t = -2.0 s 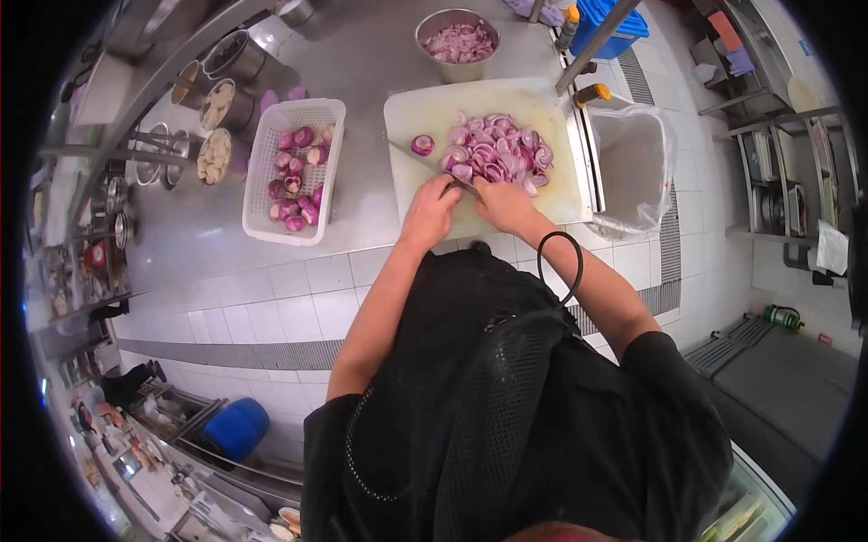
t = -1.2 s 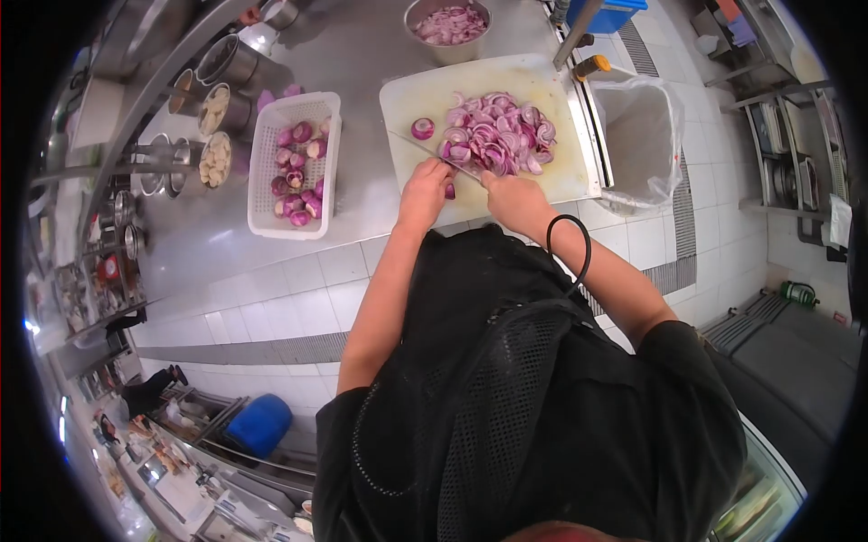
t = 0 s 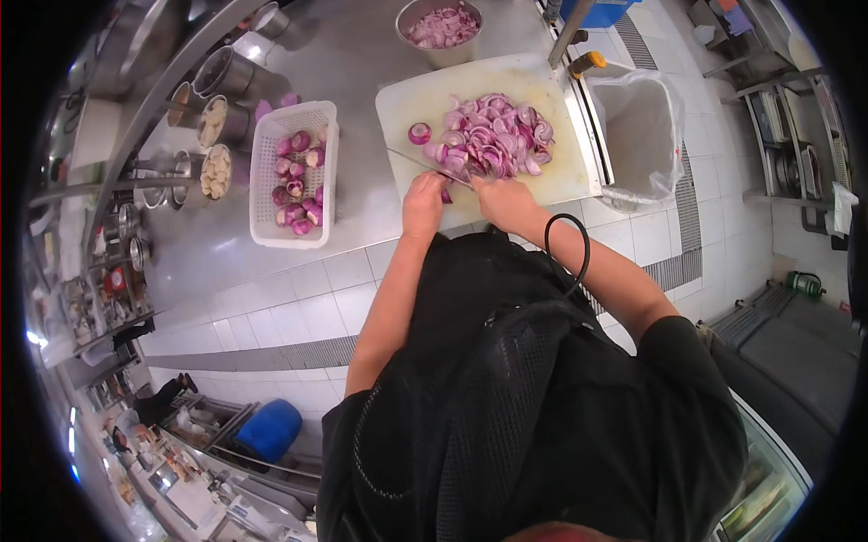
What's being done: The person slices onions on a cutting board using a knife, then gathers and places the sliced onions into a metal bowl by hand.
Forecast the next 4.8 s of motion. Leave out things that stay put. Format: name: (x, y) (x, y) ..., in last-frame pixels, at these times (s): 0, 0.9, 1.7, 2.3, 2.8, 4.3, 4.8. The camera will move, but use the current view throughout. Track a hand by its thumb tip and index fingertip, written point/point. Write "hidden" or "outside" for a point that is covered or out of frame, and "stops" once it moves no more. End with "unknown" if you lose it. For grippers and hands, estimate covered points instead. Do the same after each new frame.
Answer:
kitchen knife: (439, 171) (442, 188) (439, 183) (432, 181) (449, 205) (440, 169) (439, 173)
red onion half: (445, 194) (435, 199) (437, 190) (448, 172) hidden hidden hidden
red onion half: (456, 159) (456, 159) (456, 159) (456, 159) (458, 151) (443, 193) (451, 187)
left hand: (442, 189)/(445, 184) (431, 215)/(433, 203) (436, 202)/(443, 194) (445, 190)/(451, 178) (459, 160)/(460, 142) (443, 201)/(444, 192) (445, 199)/(450, 190)
right hand: (488, 197)/(483, 189) (484, 210)/(481, 199) (482, 200)/(475, 191) (477, 205)/(474, 194) (487, 222)/(483, 209) (487, 201)/(488, 189) (487, 195)/(482, 188)

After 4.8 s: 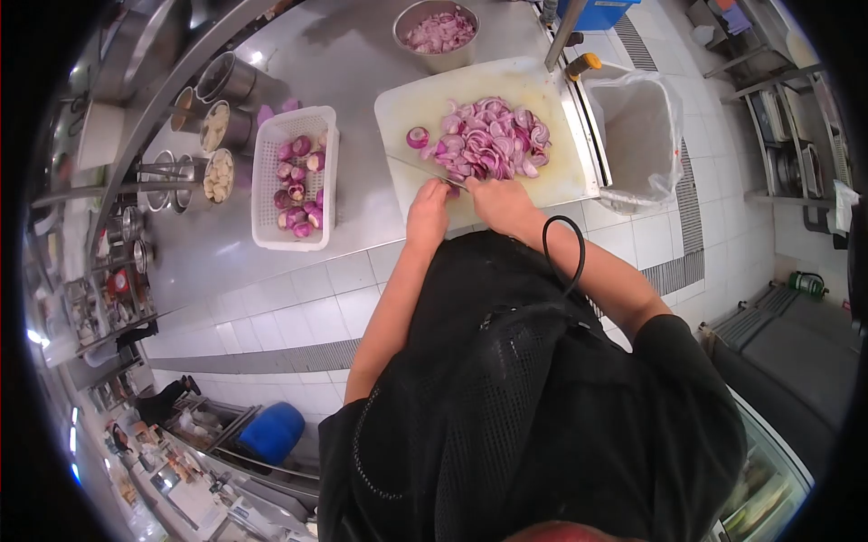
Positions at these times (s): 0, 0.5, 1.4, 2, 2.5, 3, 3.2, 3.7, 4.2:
kitchen knife: (437, 176) (436, 178) (441, 208) (438, 175) (432, 173) (431, 178) (432, 180) (440, 208) (458, 153)
peeled red onion: (418, 137) (418, 137) (418, 137) (418, 137) (418, 137) (418, 137) (418, 137) (419, 135) (412, 183)
left hand: (442, 202)/(448, 193) (444, 196)/(447, 192) (443, 146)/(440, 142) (415, 208)/(413, 203) (434, 195)/(436, 189) (434, 195)/(435, 192) (434, 190)/(436, 188) (422, 136)/(421, 123) (418, 190)/(406, 178)
right hand: (484, 197)/(479, 191) (483, 195)/(478, 187) (483, 225)/(482, 214) (481, 206)/(482, 194) (476, 198)/(476, 191) (471, 200)/(470, 194) (472, 194)/(471, 187) (477, 222)/(477, 212) (498, 188)/(502, 178)

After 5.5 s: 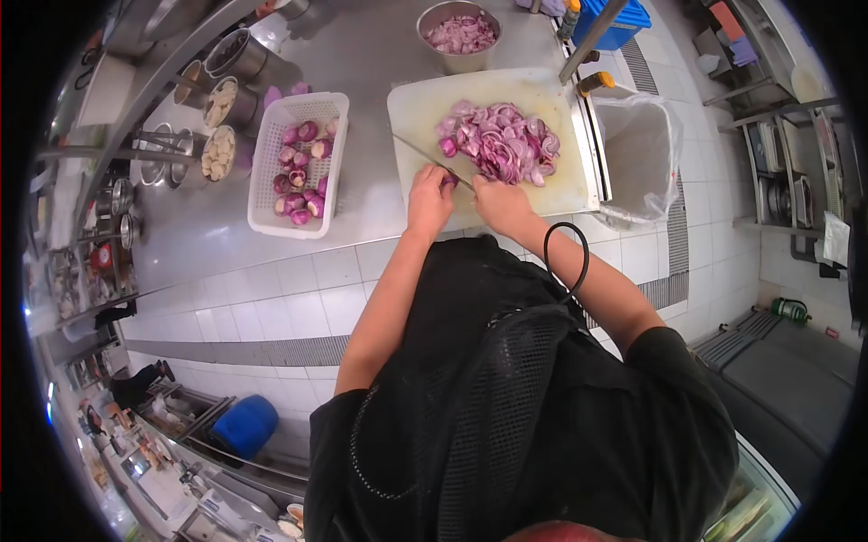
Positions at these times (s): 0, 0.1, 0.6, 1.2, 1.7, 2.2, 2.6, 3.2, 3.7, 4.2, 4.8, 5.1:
kitchen knife: (439, 165) (438, 163) (447, 158) (446, 158) (444, 159) (443, 159) (456, 201) (443, 171) (438, 174) (444, 169) (439, 159) (436, 159)
red onion half: (448, 146) (448, 146) (448, 146) (448, 146) (448, 146) (448, 146) (447, 134) (431, 190) (437, 184) (432, 186) (448, 176) (447, 176)
left hand: (450, 185)/(448, 178) (450, 184)/(447, 177) (447, 181)/(450, 175) (453, 183)/(456, 179) (455, 179)/(458, 175) (455, 182)/(457, 176) (452, 148)/(449, 131) (430, 195)/(425, 186) (437, 186)/(437, 178) (425, 191)/(428, 183) (443, 182)/(448, 177) (445, 181)/(448, 176)
right hand: (483, 196)/(484, 189) (483, 190)/(483, 184) (489, 195)/(493, 187) (493, 187)/(492, 181) (491, 191)/(491, 184) (484, 195)/(487, 186) (483, 222)/(487, 210) (483, 204)/(487, 194) (483, 196)/(478, 189) (486, 203)/(492, 191) (482, 183)/(481, 179) (482, 183)/(480, 179)

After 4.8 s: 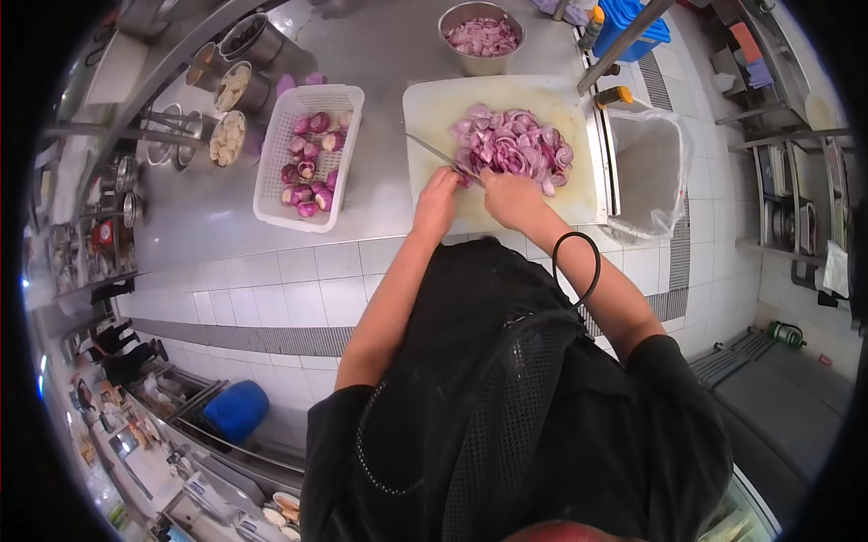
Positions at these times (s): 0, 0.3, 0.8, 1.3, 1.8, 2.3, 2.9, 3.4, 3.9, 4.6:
kitchen knife: (452, 161) (449, 161) (447, 161) (453, 161) (472, 155) (456, 169) (441, 181) (452, 168) (447, 163) (451, 175)
peeled red onion: (332, 179) (332, 179) (332, 179) (332, 179) (329, 170) (441, 190) (446, 183) (460, 187) (466, 185) (465, 194)
left hand: (455, 185)/(460, 180) (456, 184)/(459, 179) (453, 186)/(458, 180) (390, 179)/(384, 163) (335, 180)/(334, 163) (444, 201)/(434, 178) (446, 199)/(443, 182) (460, 192)/(458, 184) (468, 191)/(466, 184) (455, 199)/(462, 189)
right hand: (494, 190)/(493, 185) (493, 190)/(492, 185) (488, 192)/(488, 185) (487, 201)/(492, 192) (511, 202)/(514, 192) (498, 207)/(500, 194) (483, 202)/(483, 194) (491, 202)/(494, 194) (489, 194)/(491, 187) (496, 203)/(493, 198)

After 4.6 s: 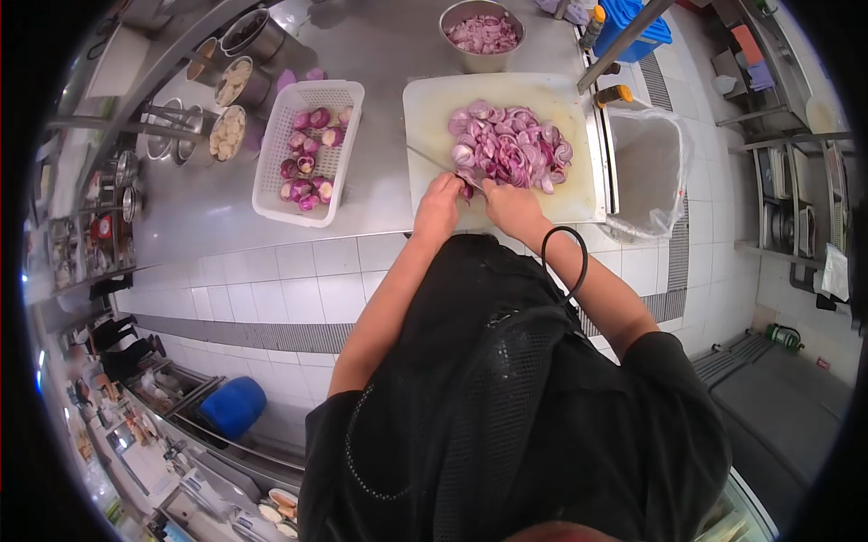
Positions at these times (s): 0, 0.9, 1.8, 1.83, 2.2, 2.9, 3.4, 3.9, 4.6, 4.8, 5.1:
kitchen knife: (450, 171) (452, 173) (453, 172) (453, 173) (442, 159) (470, 185) (454, 163) stops
red onion half: (462, 154) (462, 154) (462, 154) (462, 154) (462, 154) (446, 148) (457, 184) (465, 183) (458, 194) (469, 188) (470, 185)
left hand: (454, 195)/(461, 185) (452, 195)/(459, 187) (453, 191)/(458, 187) (452, 192)/(458, 187) (464, 173)/(461, 164) (458, 152)/(453, 141) (455, 193)/(456, 184) (462, 189)/(463, 181) (449, 200)/(457, 194) (460, 194)/(468, 188) (461, 193)/(466, 187)

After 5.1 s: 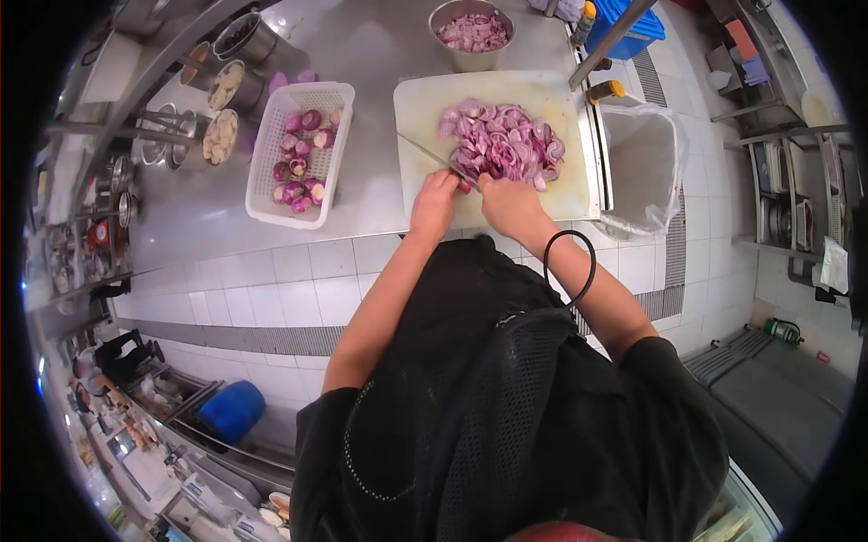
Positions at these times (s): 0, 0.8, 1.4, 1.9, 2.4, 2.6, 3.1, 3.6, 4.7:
kitchen knife: (445, 163) (443, 163) (454, 162) (450, 167) (448, 194) (440, 193) (447, 166) (442, 162) (446, 171)
peeled red onion: (301, 203) (301, 203) (298, 197) (386, 172) (433, 188) (431, 188) (443, 192) (453, 181) (456, 192)
left hand: (452, 192)/(457, 186) (453, 191)/(458, 184) (305, 186)/(289, 180) (394, 182)/(379, 164) (432, 204)/(429, 190) (431, 207)/(428, 195) (443, 196)/(440, 184) (451, 188)/(450, 175) (447, 200)/(457, 191)
right hand: (492, 195)/(491, 189) (481, 193)/(487, 184) (497, 197)/(503, 192) (495, 200)/(498, 191) (495, 220)/(497, 211) (482, 222)/(481, 211) (491, 200)/(493, 192) (489, 197)/(488, 191) (496, 210)/(495, 203)

